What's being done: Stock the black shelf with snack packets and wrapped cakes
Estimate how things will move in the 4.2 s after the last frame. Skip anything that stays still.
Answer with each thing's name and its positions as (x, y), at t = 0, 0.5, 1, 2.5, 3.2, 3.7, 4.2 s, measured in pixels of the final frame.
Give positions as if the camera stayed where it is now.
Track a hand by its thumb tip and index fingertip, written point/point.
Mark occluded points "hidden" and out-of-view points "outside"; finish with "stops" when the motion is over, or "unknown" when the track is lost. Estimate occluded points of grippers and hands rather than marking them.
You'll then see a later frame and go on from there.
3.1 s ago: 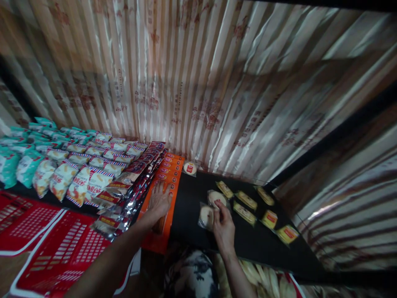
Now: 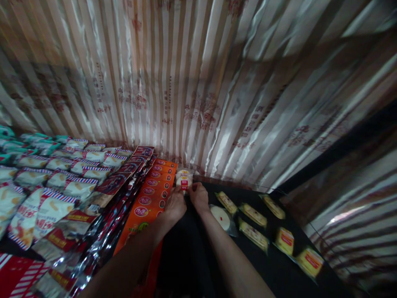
round white wrapped cake with red label: (220, 218) (215, 215) (211, 250) (195, 212) (186, 209) (184, 193) (183, 193)
left hand: (180, 198)/(185, 192) (197, 218)/(204, 210) (200, 249)/(205, 241) (186, 213)/(178, 197) (176, 201)/(178, 189) (177, 210)/(182, 198) (177, 213)/(184, 200)
right hand: (190, 187)/(191, 187) (210, 212)/(207, 206) (204, 272)/(205, 246) (199, 219)/(203, 216) (194, 205)/(193, 204) (192, 194)/(191, 194) (192, 195)/(191, 194)

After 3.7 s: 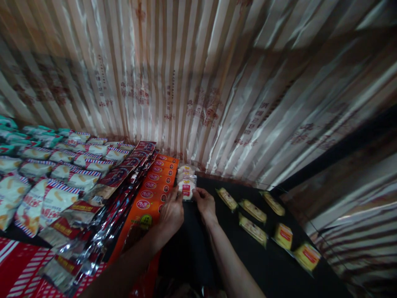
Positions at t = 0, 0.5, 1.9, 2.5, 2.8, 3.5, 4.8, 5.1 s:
right hand: (194, 189)/(193, 189) (194, 191)/(193, 189) outside outside outside outside outside outside

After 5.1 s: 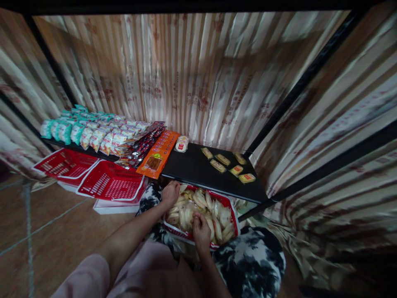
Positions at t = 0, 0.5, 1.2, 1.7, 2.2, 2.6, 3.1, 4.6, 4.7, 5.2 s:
round white wrapped cake with red label: hidden (196, 203) (192, 193) (192, 180) (187, 163) (182, 153) (181, 148) stops
left hand: (178, 186)/(179, 188) (188, 204)/(192, 205) (187, 191)/(192, 193) (188, 175)/(193, 179) (179, 157)/(184, 157) (178, 159)/(182, 156) (179, 156)/(182, 151) (176, 197)/(176, 199) (176, 196)/(176, 199) (170, 185)/(173, 189)
right hand: (196, 215)/(194, 214) (203, 202)/(195, 204) (196, 196)/(197, 189) (198, 180)/(195, 179) (191, 163)/(192, 164) (184, 154)/(186, 155) (184, 149)/(184, 149) (183, 200)/(181, 195) (184, 199)/(180, 195) (179, 197)/(178, 187)

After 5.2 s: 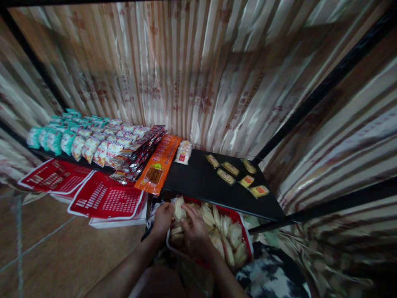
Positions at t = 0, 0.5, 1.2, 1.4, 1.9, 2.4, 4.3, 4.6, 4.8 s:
round white wrapped cake with red label: (179, 209) (183, 209) (186, 196) (187, 192) (184, 176) (182, 164) stops
left hand: (174, 205)/(176, 209) (177, 206)/(177, 210) (182, 186)/(181, 191) (184, 187)/(183, 185) (180, 176)/(183, 171) (181, 169)/(184, 164) unknown
right hand: (184, 219)/(182, 207) (190, 215)/(186, 205) (191, 195)/(190, 195) (192, 191)/(191, 194) (189, 177)/(189, 179) (187, 166)/(187, 166) (197, 228)/(194, 227) (200, 225)/(195, 223) (194, 217)/(190, 214)

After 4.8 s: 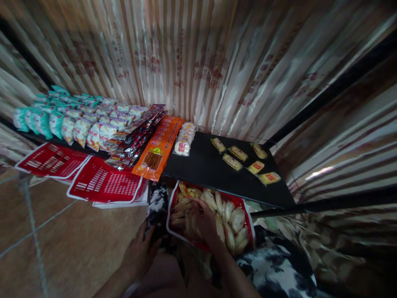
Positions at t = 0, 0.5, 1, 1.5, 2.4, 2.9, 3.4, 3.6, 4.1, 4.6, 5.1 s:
round white wrapped cake with red label: hidden hidden (180, 201) (177, 202) (180, 202) (185, 193) (183, 170) (182, 163) (180, 154) stops
left hand: (156, 239)/(155, 224) (169, 220)/(173, 212) (174, 200)/(177, 202) (171, 202)/(172, 206) (172, 192)/(171, 201) (178, 196)/(174, 197) (180, 177)/(179, 178) (181, 168)/(179, 169) (179, 160)/(179, 162) (177, 160)/(178, 161) (195, 192)/(199, 186)
right hand: (196, 204)/(191, 200) (187, 202)/(180, 202) (184, 195)/(179, 194) (188, 205)/(183, 199) (191, 206)/(187, 199) (193, 198)/(190, 194) (190, 174)/(189, 173) (189, 165)/(188, 165) (187, 157)/(187, 156) (187, 156)/(189, 155) (201, 168)/(198, 165)

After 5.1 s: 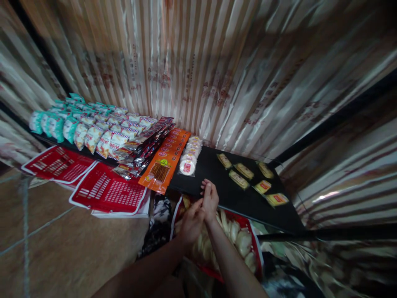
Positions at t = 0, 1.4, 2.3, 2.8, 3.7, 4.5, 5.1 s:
round white wrapped cake with red label: hidden (184, 224) (190, 204) (187, 182) (186, 174) stops
left hand: (203, 210)/(207, 203) (177, 213)/(179, 215) (184, 200)/(184, 200) (182, 186)/(185, 179) (185, 183)/(190, 176) (186, 231)/(189, 228) (187, 216)/(189, 215)
right hand: (210, 184)/(205, 181) (189, 238)/(187, 221) (196, 210)/(193, 206) (192, 187)/(191, 185) (191, 177)/(192, 178) (205, 221)/(200, 218) (202, 229)/(195, 218)

